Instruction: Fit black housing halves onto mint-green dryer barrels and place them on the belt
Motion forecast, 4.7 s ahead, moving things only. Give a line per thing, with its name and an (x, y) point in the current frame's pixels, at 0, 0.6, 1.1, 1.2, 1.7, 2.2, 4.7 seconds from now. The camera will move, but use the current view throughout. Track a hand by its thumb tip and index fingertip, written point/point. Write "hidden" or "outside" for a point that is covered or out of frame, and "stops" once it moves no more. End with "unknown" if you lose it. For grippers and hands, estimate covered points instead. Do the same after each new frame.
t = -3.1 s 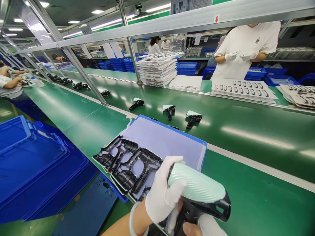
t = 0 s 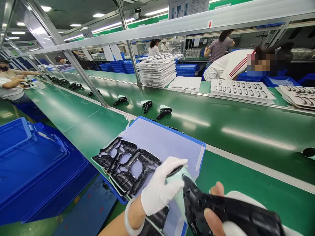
mint and black dryer housing: hidden (229, 124) (213, 128) stops
black and mint housing half: (124, 151) (124, 151) (124, 151) (124, 151) (117, 140) (102, 155) (162, 175)
black and mint housing half: (147, 164) (147, 164) (147, 164) (147, 164) (147, 164) (118, 150) (166, 163)
left hand: (186, 181)/(189, 161) (145, 152)/(148, 152) (148, 157)/(154, 155) (151, 156)/(155, 157) (102, 137)/(107, 137) (76, 154)/(90, 154) (147, 161)/(158, 156)

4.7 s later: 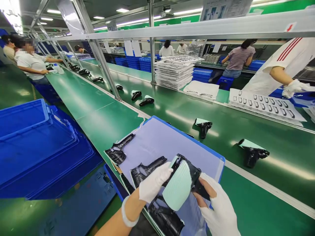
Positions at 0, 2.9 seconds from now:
black and mint housing half: (177, 186) (200, 218)
black and mint housing half: (193, 177) (211, 206)
left hand: (173, 172)/(181, 167) outside/(195, 170)
right hand: (198, 191)/(197, 177) (203, 183)/(197, 186)

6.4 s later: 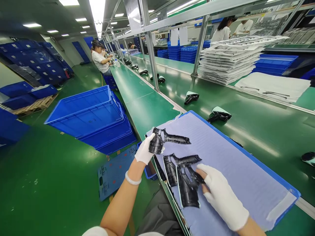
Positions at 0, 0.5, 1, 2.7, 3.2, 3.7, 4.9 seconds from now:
black and mint housing half: (162, 140) (154, 141) (224, 196) hidden hidden hidden outside
black and mint housing half: (176, 167) (176, 172) (231, 203) hidden hidden hidden outside
black and mint housing half: (189, 185) (180, 176) (236, 206) hidden hidden hidden outside
lavender and blue divider sheet: (217, 167) (217, 167) (217, 167) (136, 133) (102, 167) hidden hidden
left hand: (155, 133)/(158, 137) (148, 133)/(154, 138) (232, 178)/(240, 183) (78, 141)/(85, 144) (73, 173)/(72, 174) (140, 146)/(138, 145) (232, 146)/(233, 139)
right hand: (207, 180)/(196, 170) (198, 173)/(188, 164) (254, 223)/(239, 191) unknown

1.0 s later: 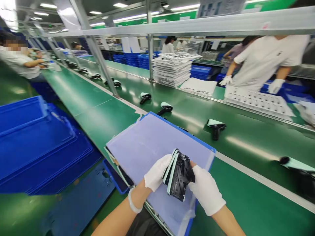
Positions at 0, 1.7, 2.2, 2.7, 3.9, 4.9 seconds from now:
black and mint housing half: (172, 172) hidden hidden hidden (276, 211) (276, 211)
black and mint housing half: (179, 174) hidden hidden hidden (276, 211) (276, 211)
black and mint housing half: (182, 176) hidden hidden hidden (276, 211) (276, 211)
lavender and blue divider sheet: (160, 161) (91, 147) (40, 211) hidden hidden hidden
black and mint housing half: hidden (179, 158) (179, 158) (179, 158) (179, 158) (202, 165)
left hand: (174, 156)/(182, 158) outside outside (101, 161)/(99, 161) (181, 133)/(182, 128) (172, 121)/(175, 121)

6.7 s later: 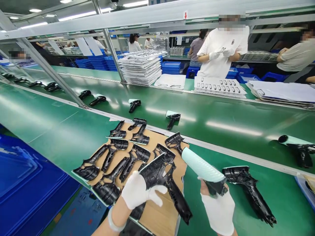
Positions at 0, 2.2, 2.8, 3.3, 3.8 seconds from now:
black and mint housing half: (162, 177) (178, 176) (180, 190) (181, 197) (182, 202)
black and mint housing half: (204, 170) (182, 178) (185, 181) (187, 187) (187, 191)
left hand: (139, 170)/(161, 169) (165, 194)/(162, 157) (182, 195)/(164, 156) (182, 216)/(168, 161) (184, 214)/(170, 161)
right hand: (200, 180)/(207, 176) (196, 217)/(185, 221) (172, 231)/(170, 231) unknown

